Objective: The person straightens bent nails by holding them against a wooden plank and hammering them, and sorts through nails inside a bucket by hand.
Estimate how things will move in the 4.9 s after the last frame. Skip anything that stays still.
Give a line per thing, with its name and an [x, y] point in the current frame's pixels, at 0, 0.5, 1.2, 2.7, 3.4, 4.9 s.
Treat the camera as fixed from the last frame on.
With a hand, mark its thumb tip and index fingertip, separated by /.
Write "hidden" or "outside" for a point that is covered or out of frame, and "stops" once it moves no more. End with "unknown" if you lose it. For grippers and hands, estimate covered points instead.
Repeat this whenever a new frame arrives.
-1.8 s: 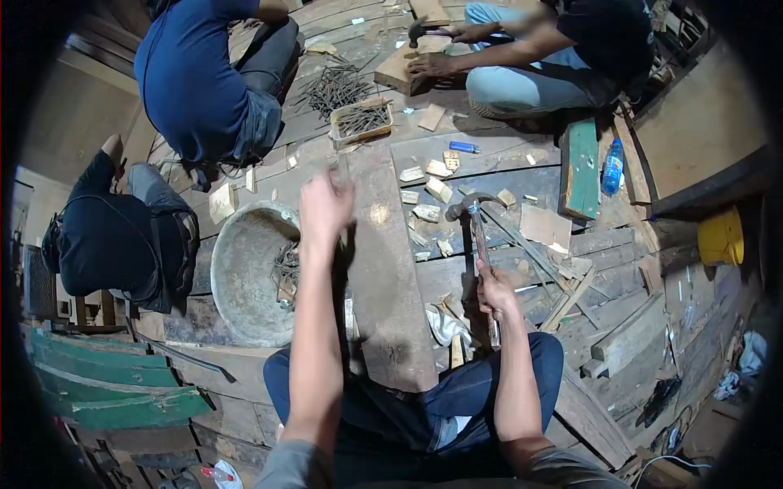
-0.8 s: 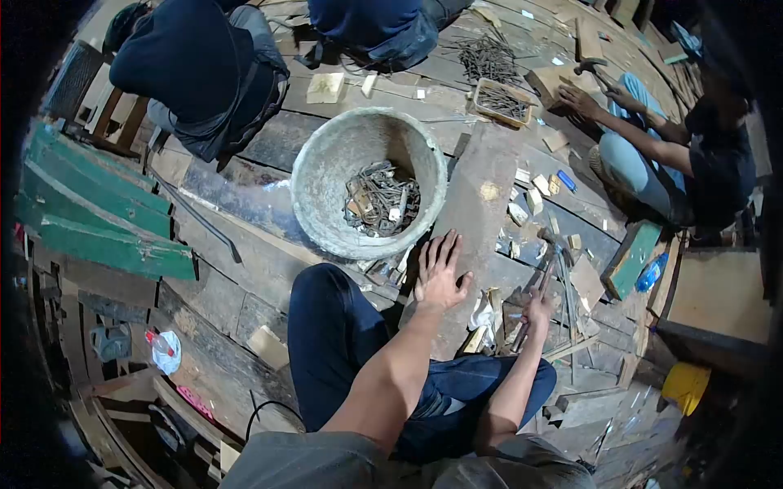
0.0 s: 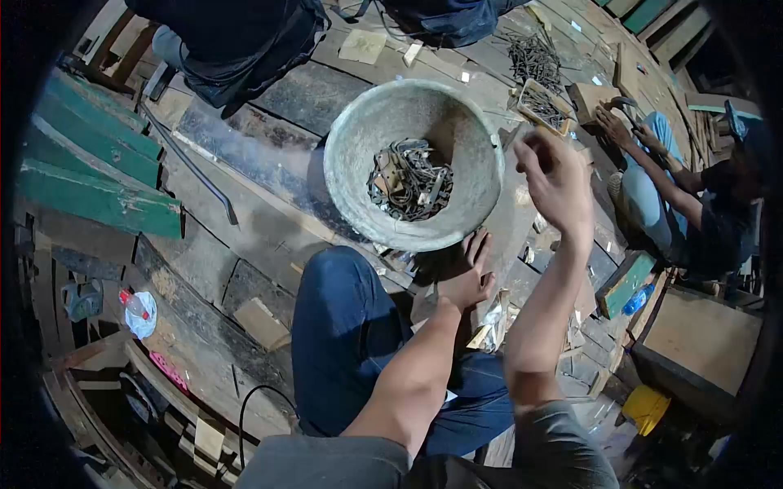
left hand: [493, 275]/[487, 236] [488, 270]/[475, 242] [482, 267]/[477, 253] stops
right hand: [519, 147]/[526, 151] [410, 188]/[412, 187] [408, 215]/[411, 208] [384, 210]/[383, 212] [396, 202]/[395, 199] [422, 154]/[430, 146]

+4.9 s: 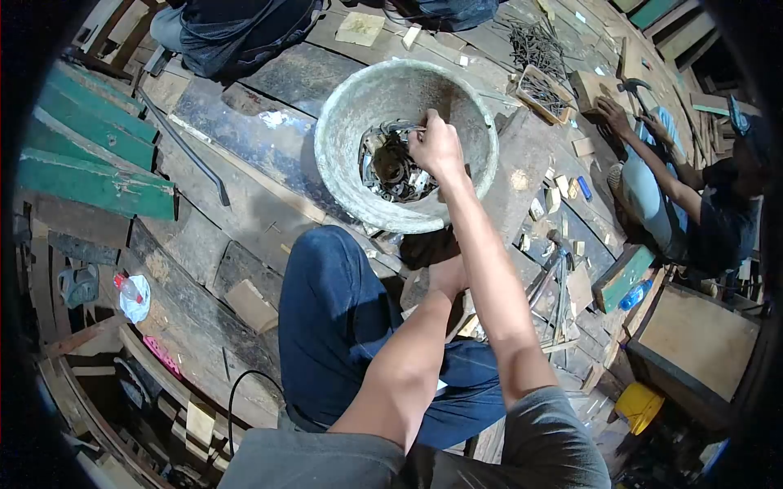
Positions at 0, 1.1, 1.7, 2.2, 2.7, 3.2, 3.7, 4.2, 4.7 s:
long rusty nail: hidden hidden hidden hidden [524, 247] [515, 259] [504, 252] [518, 257] [529, 253]
left hand: [483, 261]/[471, 238] [486, 261]/[468, 228] [484, 264]/[471, 237] [486, 266]/[480, 228] [488, 263]/[486, 219] [492, 264]/[494, 225] [490, 286]/[491, 275] [518, 275]/[514, 266] [514, 260]/[513, 256]
right hand: [414, 133]/[423, 126] [401, 203]/[401, 194] [397, 198]/[397, 192] [446, 200]/[449, 199] [519, 257]/[520, 258] [512, 267]/[511, 268] [499, 262]/[497, 265] [516, 259]/[513, 260] [522, 255]/[517, 257]

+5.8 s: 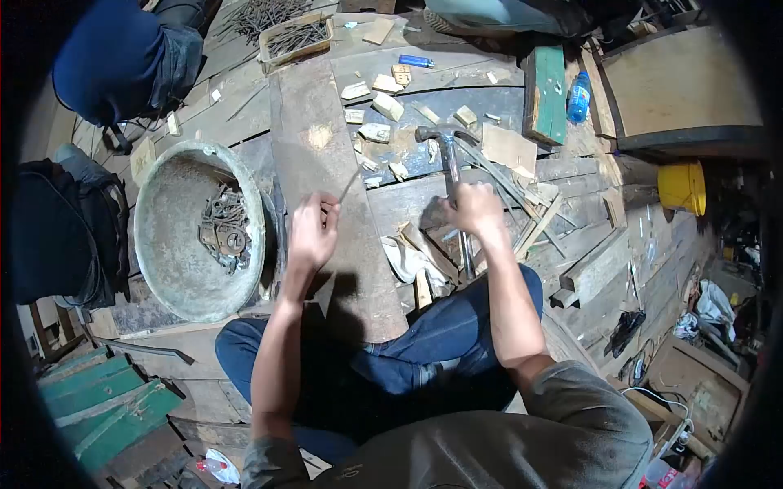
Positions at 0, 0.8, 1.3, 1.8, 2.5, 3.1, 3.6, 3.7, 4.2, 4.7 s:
claw hammer: [454, 183] [439, 187] [439, 185] [458, 175] [448, 160] [442, 137] [435, 131] [424, 138] [366, 169] [360, 176]
long rusty nail: [346, 188] [321, 178] [320, 177] [324, 176] [330, 175] [329, 174] [327, 175] [327, 174] [312, 168] [311, 173]
left hand: [334, 207]/[330, 203] [308, 200]/[305, 198] [308, 199]/[306, 197] [310, 197]/[308, 195] [314, 196]/[312, 194] [314, 194]/[312, 192] [312, 195]/[311, 192] [311, 195]/[310, 192] [303, 194]/[302, 191] [302, 195]/[300, 190]
right hand: [442, 206]/[461, 204] [441, 208]/[459, 191] [428, 214]/[445, 207] [446, 184]/[451, 193] [449, 184]/[457, 173] [434, 167]/[435, 172] [426, 166]/[441, 190] [421, 177]/[437, 204] [389, 219]/[405, 228] [391, 226]/[406, 233]

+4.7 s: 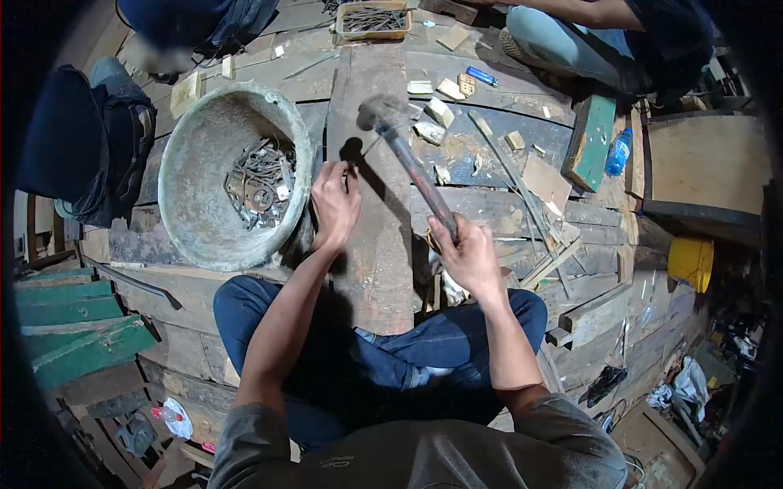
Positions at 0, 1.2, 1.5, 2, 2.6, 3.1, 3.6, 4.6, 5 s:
claw hammer: [412, 169] [408, 188] [408, 175] [417, 178] [421, 174] [408, 178] [406, 175] [407, 179] [416, 169]

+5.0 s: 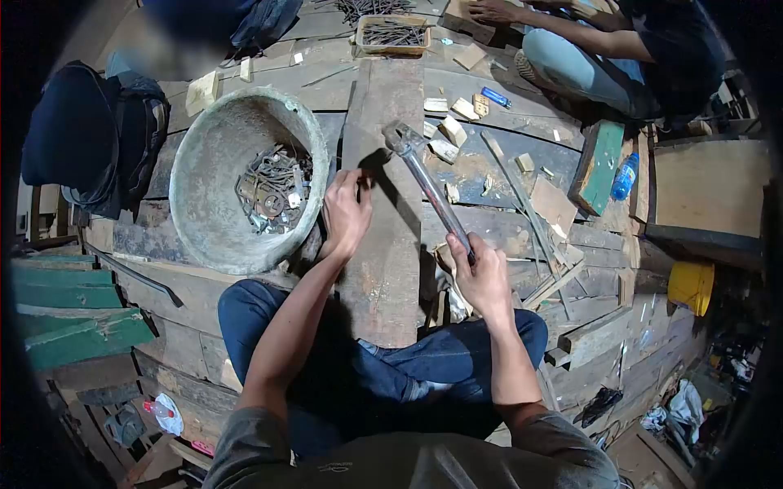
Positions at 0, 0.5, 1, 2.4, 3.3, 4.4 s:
claw hammer: [431, 187] [429, 187] [427, 192] [427, 197] [432, 194] [435, 203]
left hand: [362, 182]/[362, 176] [363, 184]/[363, 178] [364, 183]/[364, 177] [365, 183]/[365, 174] [365, 185]/[367, 178] [384, 185]/[384, 179]

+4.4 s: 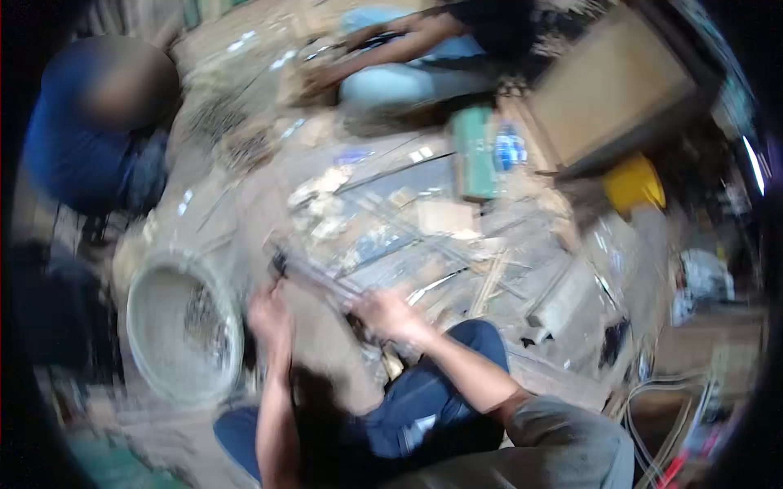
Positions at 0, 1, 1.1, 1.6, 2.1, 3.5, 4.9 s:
claw hammer: [324, 285] [325, 264] [329, 266] [332, 266] [329, 262] [332, 265] [324, 266]
left hand: [280, 291]/[278, 286] [270, 298]/[269, 295] [270, 298]/[268, 296] [274, 308]/[273, 302] [276, 307]/[270, 301] [269, 296]/[268, 297] [271, 297]/[269, 294]
right hand: [351, 308]/[360, 307] [353, 293]/[372, 304] [356, 291]/[377, 299] [358, 291]/[380, 294] [360, 288]/[389, 296] [360, 289]/[383, 295] [351, 296]/[372, 303]

